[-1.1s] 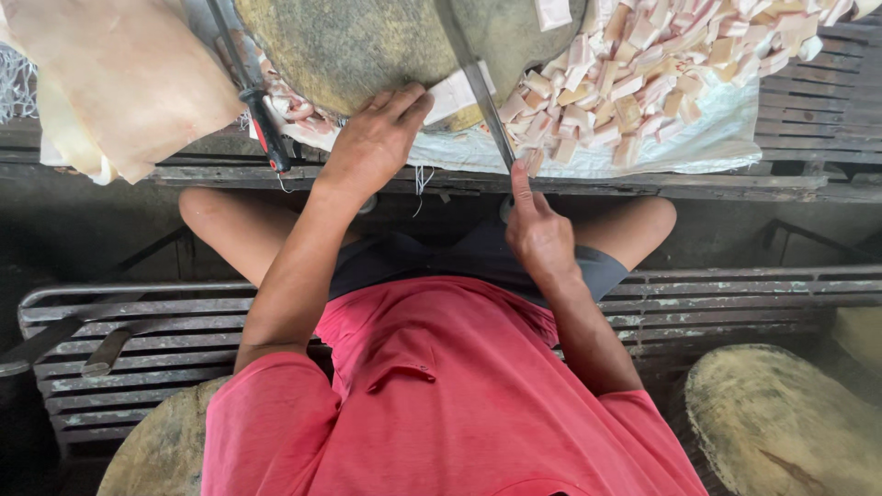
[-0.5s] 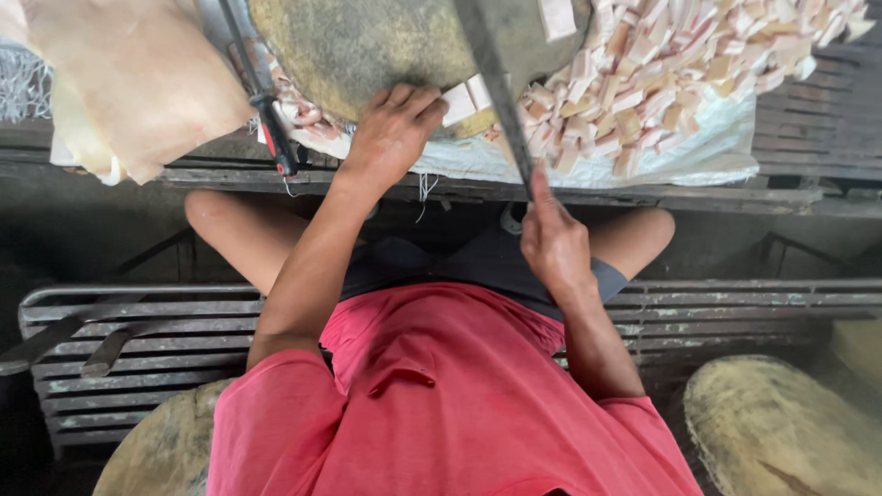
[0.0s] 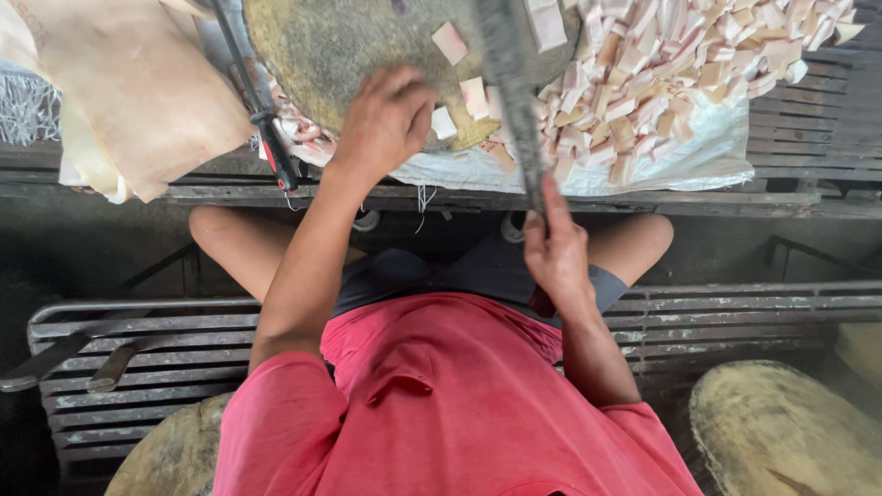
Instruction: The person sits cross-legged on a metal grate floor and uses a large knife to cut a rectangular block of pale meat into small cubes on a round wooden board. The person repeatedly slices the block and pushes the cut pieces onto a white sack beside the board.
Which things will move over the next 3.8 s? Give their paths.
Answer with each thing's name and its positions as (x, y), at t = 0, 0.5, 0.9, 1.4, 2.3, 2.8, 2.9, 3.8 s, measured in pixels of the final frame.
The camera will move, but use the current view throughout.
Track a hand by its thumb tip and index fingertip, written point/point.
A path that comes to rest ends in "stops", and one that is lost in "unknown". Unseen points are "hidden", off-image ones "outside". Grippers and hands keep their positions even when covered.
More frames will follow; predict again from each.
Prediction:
large knife: (517, 103) (600, 105) (545, 109) (502, 93) (517, 91) (530, 93) (547, 95) (458, 109)
pale meat strip: (546, 23) (546, 23) outside (399, 70) (445, 122) (448, 119) (449, 121) (436, 126)
small cut meat pieces: (478, 98) (478, 98) (478, 98) (524, 79) hidden hidden hidden hidden
right hand: (536, 215)/(552, 173) (577, 211)/(607, 171) (544, 230)/(564, 187) (532, 211)/(542, 168) (541, 216)/(555, 179) (544, 223)/(560, 182) (539, 220)/(557, 187) (514, 242)/(523, 200)

